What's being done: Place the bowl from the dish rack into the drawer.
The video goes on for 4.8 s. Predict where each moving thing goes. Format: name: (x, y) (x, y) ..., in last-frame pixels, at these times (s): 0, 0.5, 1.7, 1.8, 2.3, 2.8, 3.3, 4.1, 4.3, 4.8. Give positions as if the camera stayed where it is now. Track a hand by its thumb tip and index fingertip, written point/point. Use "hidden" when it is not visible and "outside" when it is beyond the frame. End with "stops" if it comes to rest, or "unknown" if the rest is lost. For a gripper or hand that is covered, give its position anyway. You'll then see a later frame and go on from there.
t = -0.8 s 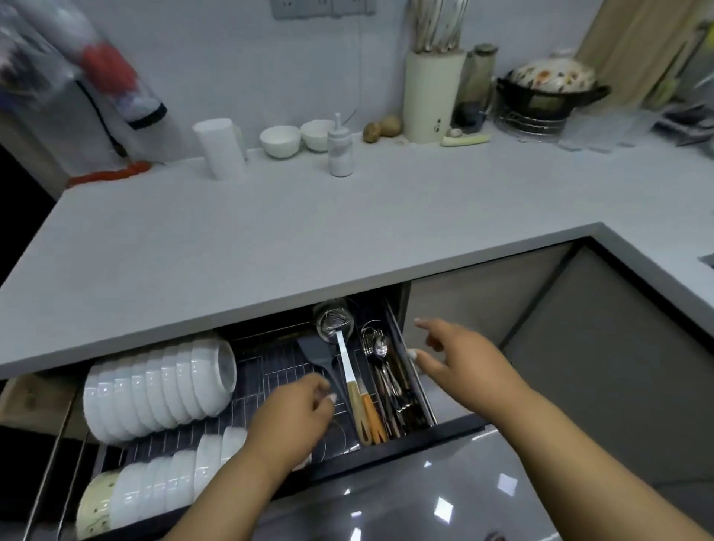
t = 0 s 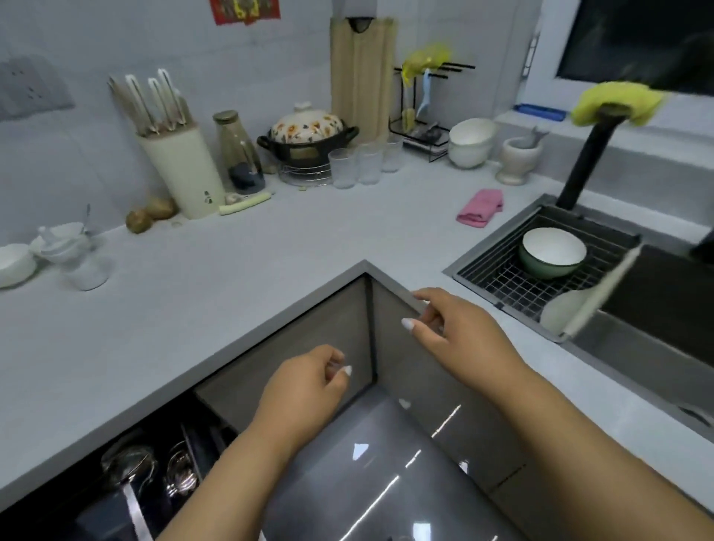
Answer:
green bowl with white inside and dark rim: (552, 252) (552, 252) (552, 245) (552, 247) (551, 248) (558, 244) (552, 241) (421, 296) (353, 318) (128, 466)
left hand: (347, 363)/(347, 355) (453, 302)/(448, 300) (480, 260)/(480, 239) (480, 260)/(480, 241) (479, 260)/(481, 239) (490, 244)/(482, 232) (495, 216)/(493, 235) (394, 281)/(403, 294) (320, 309)/(336, 316) (53, 476)/(94, 474)
right hand: (405, 319)/(409, 288) (510, 283)/(515, 267) (529, 262)/(536, 261) (535, 263)/(537, 263) (548, 267)/(542, 261) (554, 273)/(554, 262) (558, 278)/(555, 267) (468, 289)/(475, 274) (398, 296)/(385, 305) (152, 438)/(157, 446)

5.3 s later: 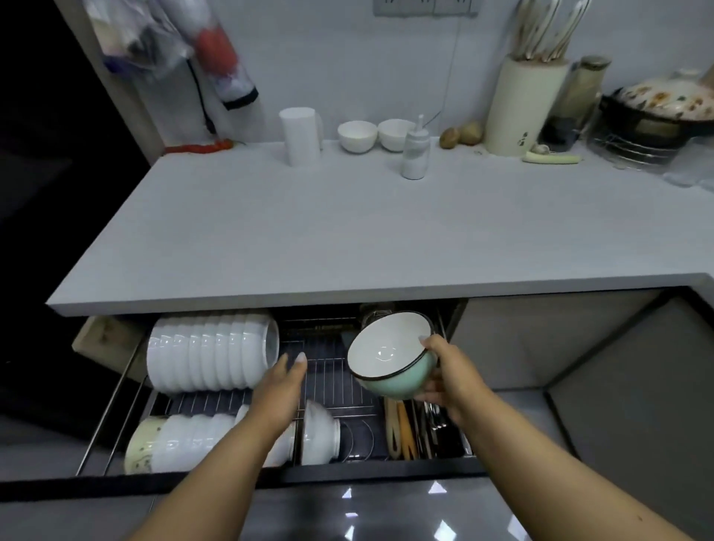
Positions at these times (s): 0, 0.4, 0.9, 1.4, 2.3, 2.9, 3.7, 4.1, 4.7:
green bowl with white inside and dark rim: (393, 355) (359, 379) (360, 410) (344, 426) (333, 430) (326, 429) (323, 399) stops
pull-out kitchen drawer with wire rack: (284, 402) (284, 402) (284, 402) (284, 402) (284, 402) (284, 402) (284, 392) (288, 368) (296, 348)
left hand: (301, 351)/(289, 350) (276, 407)/(255, 382) (266, 414)/(253, 378) (273, 413)/(253, 383) (270, 414)/(256, 385) (269, 414)/(253, 380) (272, 386)/(259, 366) (288, 363)/(268, 334) (317, 340)/(285, 283)
right hand: (420, 342)/(414, 349) (373, 360)/(385, 372) (357, 400)/(387, 385) (330, 422)/(363, 399) (315, 431)/(352, 403) (322, 405)/(350, 387) (332, 384)/(350, 362) (341, 346)/(353, 318) (328, 342)/(347, 284)

